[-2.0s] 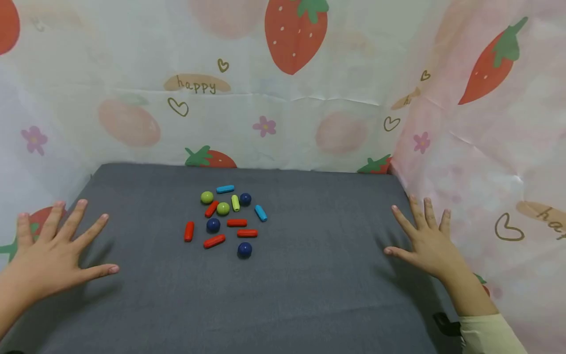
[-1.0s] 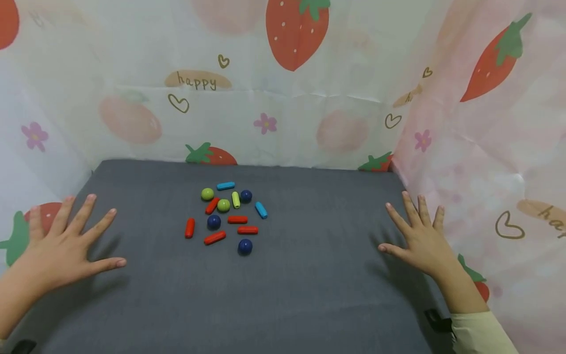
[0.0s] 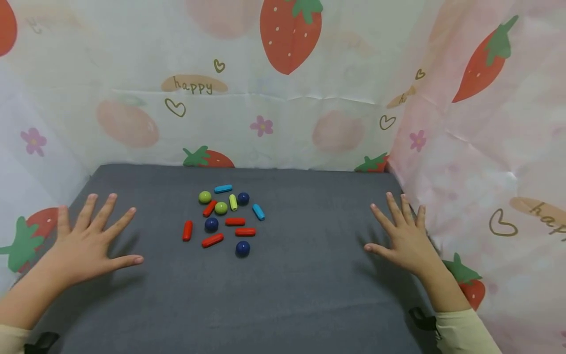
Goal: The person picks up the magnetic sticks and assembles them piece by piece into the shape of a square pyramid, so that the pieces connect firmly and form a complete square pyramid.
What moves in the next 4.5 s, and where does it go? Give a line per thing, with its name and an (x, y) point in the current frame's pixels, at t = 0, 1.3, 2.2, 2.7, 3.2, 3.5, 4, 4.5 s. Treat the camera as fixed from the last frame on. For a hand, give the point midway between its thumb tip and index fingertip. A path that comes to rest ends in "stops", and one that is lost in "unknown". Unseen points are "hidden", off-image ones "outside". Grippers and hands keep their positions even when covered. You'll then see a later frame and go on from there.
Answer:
left hand: (146, 229) (192, 220) (218, 217) (228, 221) (235, 225) (237, 226) (239, 226) (242, 228)
right hand: (360, 223) (326, 219) (296, 220) (273, 226) (255, 234) (248, 238) (242, 240) (242, 241)

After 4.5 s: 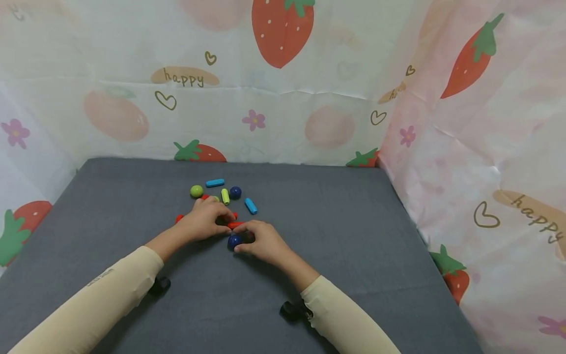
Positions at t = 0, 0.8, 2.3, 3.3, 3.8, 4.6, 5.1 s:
dark blue magnetic ball: (234, 242) (234, 243) (286, 226) (292, 230) stops
red magnetic stick: (235, 225) (235, 225) (257, 226) (277, 230) stops
left hand: (234, 223) (235, 223) (252, 224) (271, 227) (272, 227) (256, 218) (213, 211)
right hand: (234, 236) (233, 236) (281, 221) (288, 225) stops

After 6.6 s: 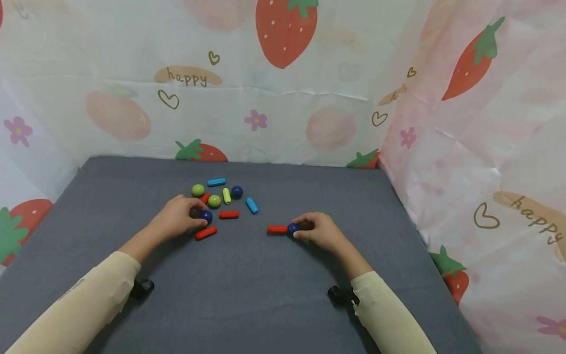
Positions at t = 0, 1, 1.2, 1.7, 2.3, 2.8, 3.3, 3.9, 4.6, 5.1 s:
dark blue magnetic ball: (293, 230) (293, 230) (294, 229) (293, 229) (293, 229) (297, 234) (298, 241) (292, 247) (287, 250) (287, 252)
dark blue magnetic ball: (206, 217) (228, 216) (237, 218) (253, 225) (261, 228) (266, 226) (272, 222) (279, 220) (283, 220) (285, 220)
left hand: (210, 215) (231, 216) (238, 217) (254, 222) (262, 225) (266, 222) (273, 219) (279, 216) stops
right hand: (289, 225) (288, 225) (289, 225) (289, 225) (289, 225) (291, 229) (292, 236) (290, 242) (290, 228) (284, 216)

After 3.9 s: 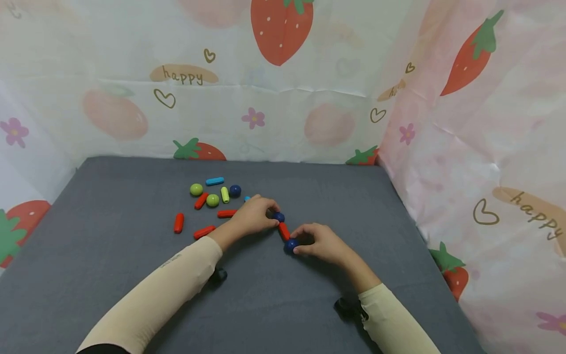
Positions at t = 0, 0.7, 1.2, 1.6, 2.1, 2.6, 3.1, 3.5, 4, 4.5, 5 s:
red magnetic stick: (204, 232) (204, 232) (204, 232) (204, 232) (204, 232) (204, 232) (204, 232) (205, 231) (204, 231) (213, 225) (237, 219)
left hand: (277, 215) (280, 214) (280, 215) (279, 215) (265, 216) (228, 217) (208, 223) (206, 229) (205, 230) (213, 225) (235, 218)
right hand: (288, 240) (289, 226) (283, 215) stops

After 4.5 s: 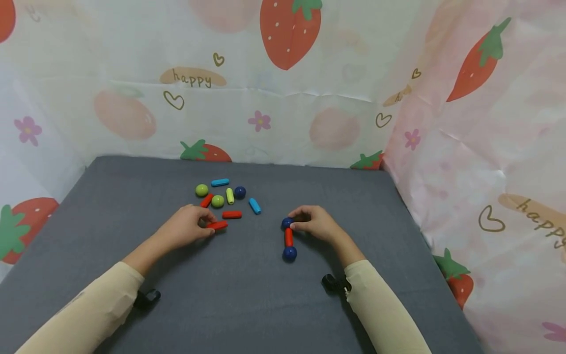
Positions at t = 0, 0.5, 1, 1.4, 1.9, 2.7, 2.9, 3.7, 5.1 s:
red magnetic stick: (218, 225) (241, 220) (258, 220) (268, 221) (272, 224) stops
left hand: (218, 225) (240, 219) (257, 218) (266, 219) (269, 221) (271, 223) (269, 219) (250, 195) (242, 190)

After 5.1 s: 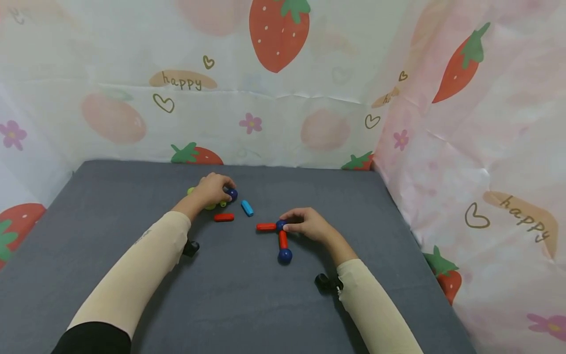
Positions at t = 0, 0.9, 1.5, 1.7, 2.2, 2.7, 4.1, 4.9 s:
dark blue magnetic ball: (285, 256) (285, 256) (285, 256) (285, 256) (285, 256) (285, 256) (251, 261) (244, 254)
red magnetic stick: (283, 240) (283, 240) (283, 240) (283, 240) (283, 240) (283, 240) (268, 256) (262, 254)
dark blue magnetic ball: (281, 225) (281, 225) (281, 225) (281, 225) (281, 225) (281, 226) (284, 252) (278, 255)
red magnetic stick: (266, 227) (266, 227) (266, 227) (266, 227) (266, 227) (266, 227) (278, 236) (278, 239)
dark blue magnetic ball: (231, 196) (232, 196) (238, 211) (242, 218) (247, 226) (250, 227) (272, 223) (277, 225)
left hand: (234, 192) (235, 194) (241, 209) (244, 216) (250, 223) (253, 225) (272, 219) (276, 221)
right hand: (279, 221) (279, 221) (278, 220) (279, 220) (278, 220) (278, 221) (282, 244) (284, 228)

